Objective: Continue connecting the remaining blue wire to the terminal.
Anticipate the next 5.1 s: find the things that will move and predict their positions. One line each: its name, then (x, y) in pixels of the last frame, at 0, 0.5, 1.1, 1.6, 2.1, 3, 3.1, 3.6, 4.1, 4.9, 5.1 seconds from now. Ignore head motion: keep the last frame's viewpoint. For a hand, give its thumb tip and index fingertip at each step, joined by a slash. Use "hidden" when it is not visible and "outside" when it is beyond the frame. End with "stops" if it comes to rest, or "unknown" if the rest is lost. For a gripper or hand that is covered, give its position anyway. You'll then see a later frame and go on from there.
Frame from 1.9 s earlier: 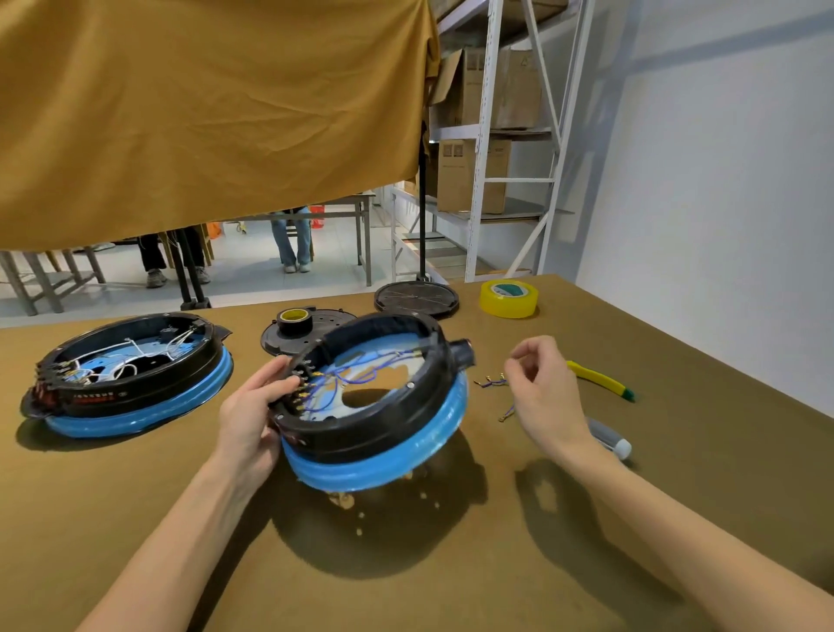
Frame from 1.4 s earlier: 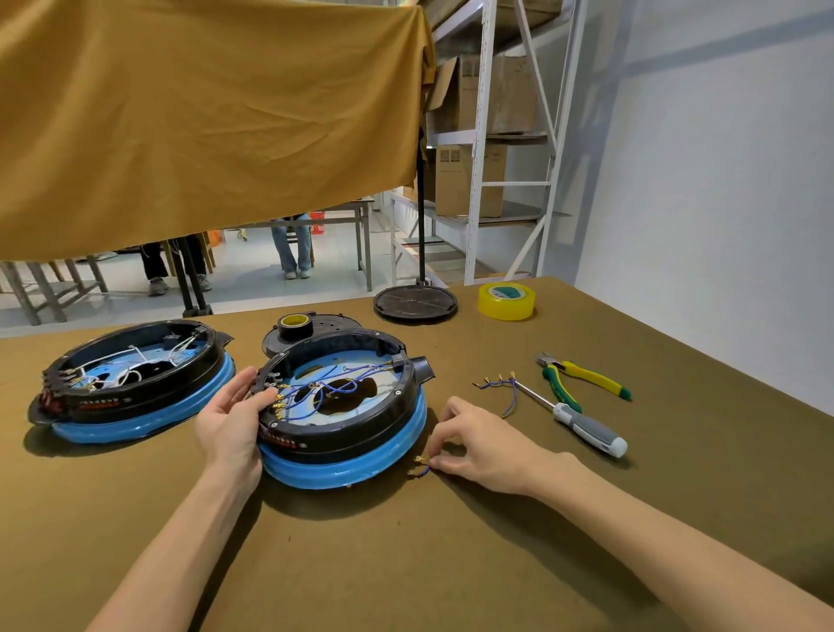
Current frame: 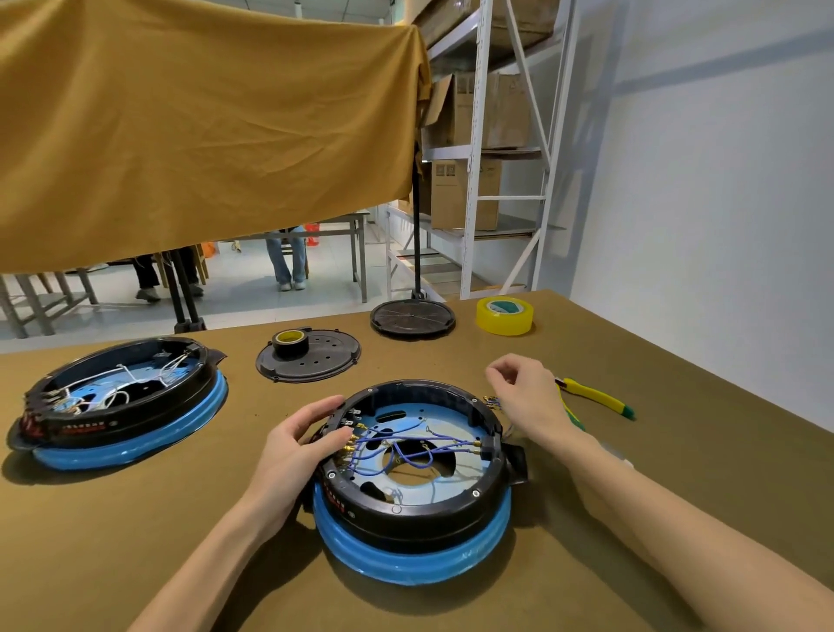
round black and blue appliance base with blue wiring: (412, 478) (453, 520) (456, 522) (459, 521) (458, 522) (458, 519) (459, 519) (457, 521) (460, 512) (460, 518) (460, 521)
short blue jumper wire with brass terminals: hidden hidden (386, 475) (385, 478) (387, 468) (391, 470) (391, 469) (403, 415) (499, 394) hidden hidden
left hand: (351, 429)/(346, 395) (364, 430)/(385, 422) (373, 446)/(383, 421) (369, 445)/(370, 413) (368, 449)/(371, 413) (372, 450)/(375, 413) (372, 451)/(375, 414) (373, 448)/(376, 414) (373, 446)/(378, 412) (371, 443)/(378, 414) (366, 445)/(374, 413)
right hand: (491, 370)/(484, 376) (377, 464)/(392, 469) (384, 471)/(386, 480) (387, 469)/(390, 481) (386, 467)/(392, 473) (391, 468)/(396, 483) (390, 469)/(394, 482) (406, 418)/(411, 433) (506, 379)/(509, 401) (380, 473)/(390, 481) (380, 489)/(387, 495)

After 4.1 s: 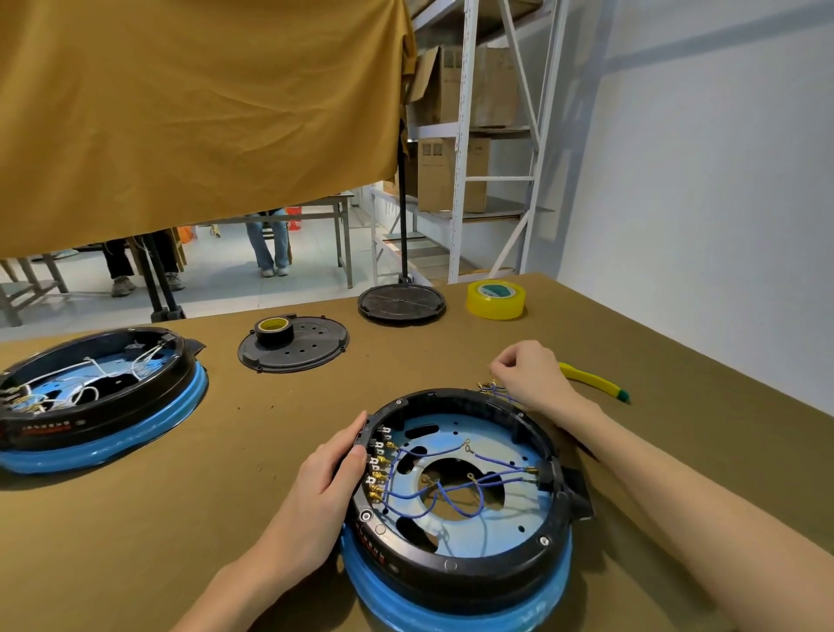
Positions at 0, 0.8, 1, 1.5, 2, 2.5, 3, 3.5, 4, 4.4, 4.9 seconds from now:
round black and blue appliance base with blue wiring: (459, 506) (458, 512) (458, 515) (457, 517) (455, 516) (455, 517) (457, 517) (457, 516) (458, 514) (452, 510) (436, 509)
short blue jumper wire with brass terminals: hidden (377, 471) (374, 488) (377, 483) (379, 487) (381, 488) (382, 487) (478, 376) (484, 382) hidden hidden
long blue wire with metal terminals: (469, 483) (469, 483) (469, 483) (469, 483) (469, 483) (469, 483) (469, 483) (469, 483) (469, 483) (469, 483) (509, 466)
left hand: (365, 440)/(370, 402) (363, 437)/(370, 404) (358, 439)/(365, 404) (360, 447)/(365, 407) (360, 447)/(367, 408) (364, 452)/(371, 411) (364, 449)/(372, 410) (363, 446)/(374, 408) (364, 445)/(374, 407) (390, 432)/(396, 384) (511, 456)/(512, 458)
right hand: (502, 365)/(505, 387) (374, 469)/(385, 476) (374, 485)/(381, 491) (384, 482)/(393, 495) (387, 479)/(391, 493) (386, 483)/(393, 497) (384, 480)/(390, 491) (474, 360)/(470, 370) (480, 360)/(477, 373) (478, 394)/(473, 404) (486, 373)/(476, 405)

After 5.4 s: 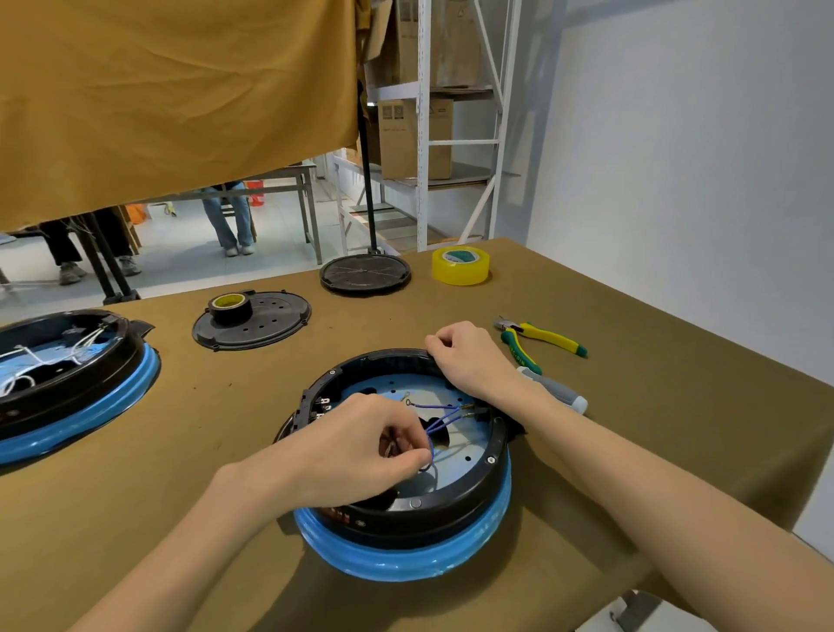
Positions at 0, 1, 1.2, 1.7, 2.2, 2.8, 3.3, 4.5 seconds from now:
long blue wire with metal terminals: (440, 422) (454, 414) (459, 414) (462, 414) (460, 413) (462, 418) (457, 405) (462, 408)
left hand: (434, 451)/(429, 464) (446, 409)/(448, 411) (440, 410)/(454, 412) (456, 409)/(454, 417) (443, 411)/(442, 420) (454, 423)/(447, 440) (455, 395)/(451, 415) (457, 403)/(458, 412)

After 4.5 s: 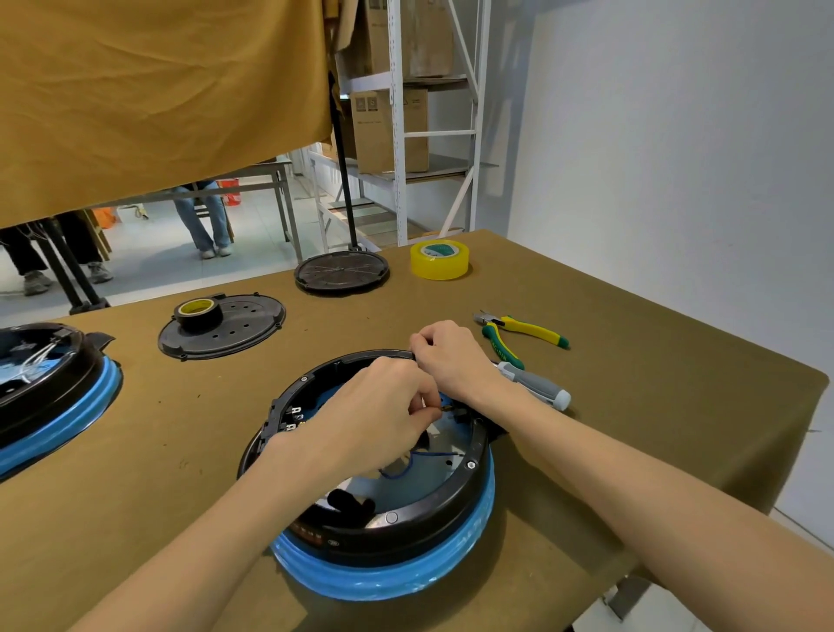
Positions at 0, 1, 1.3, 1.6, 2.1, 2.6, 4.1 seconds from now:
long blue wire with metal terminals: (442, 409) (417, 387) (366, 400) (365, 396) (354, 372) (451, 337) hidden
blue wire with ring terminal: hidden (411, 411) (411, 411) (411, 411) (411, 411) (411, 411) (435, 412)
left hand: (437, 405)/(438, 414) (428, 375)/(435, 387) (398, 339)/(408, 345) (381, 344)/(382, 350) (353, 333)/(356, 338) (339, 390)/(347, 353) (437, 403)/(439, 411)
right hand: (417, 337)/(424, 366) (419, 341)/(432, 369) (416, 337)/(429, 367) (406, 326)/(408, 348) (367, 377)/(356, 375) (460, 340)/(461, 354) (423, 341)/(435, 381)

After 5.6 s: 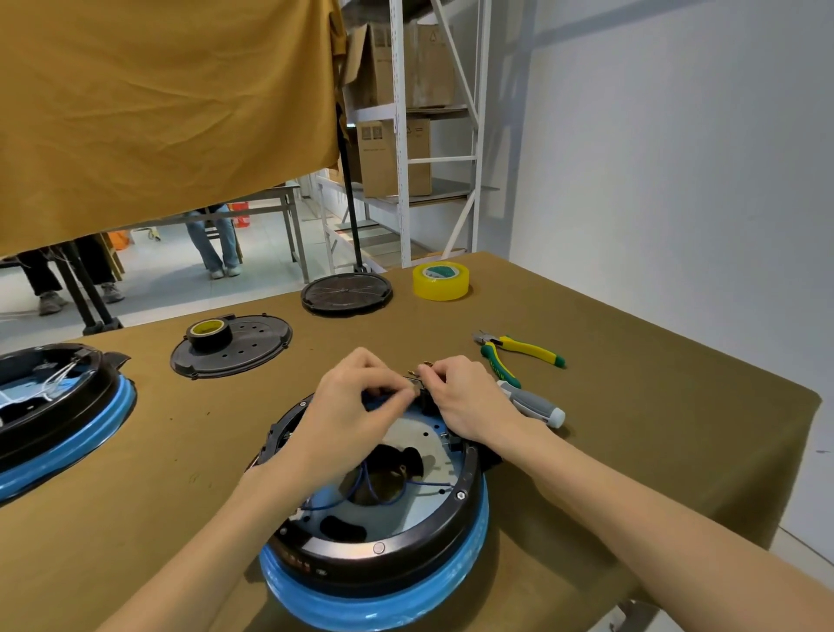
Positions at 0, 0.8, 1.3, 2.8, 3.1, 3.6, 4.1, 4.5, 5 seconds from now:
round black and blue appliance base with blue wiring: (373, 502) (370, 489) (371, 492) (402, 498) stops
blue wire with ring terminal: (416, 388) (413, 340) hidden hidden hidden hidden hidden hidden hidden
left hand: (411, 393)/(418, 392) (349, 377)/(363, 364) (321, 378)/(345, 373) (330, 428)/(342, 391) (329, 426)/(339, 388) stops
right hand: (420, 363)/(435, 403) (420, 344)/(433, 375) (397, 363)/(400, 367) (337, 435)/(347, 441) (335, 434)/(346, 439) (339, 432)/(347, 430) (331, 451)/(335, 450) stops

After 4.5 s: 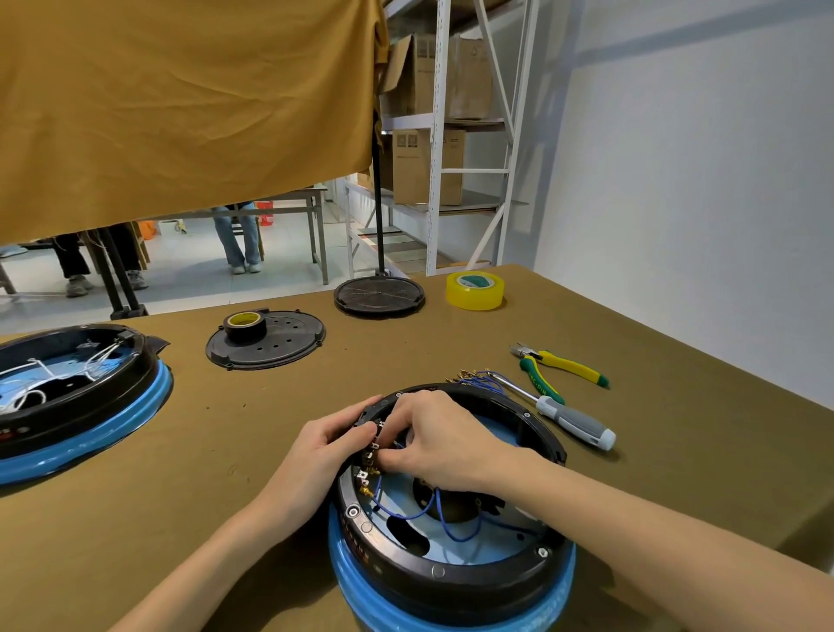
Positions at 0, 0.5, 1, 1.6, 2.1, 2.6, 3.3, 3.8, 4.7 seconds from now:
right hand: (375, 452)/(377, 457) (375, 451)/(377, 457) (376, 448)/(382, 455) (375, 450)/(381, 457) (373, 452)/(380, 455) (375, 472)/(399, 488) (373, 466)/(377, 474) (366, 489)/(384, 505) (369, 490)/(402, 508)

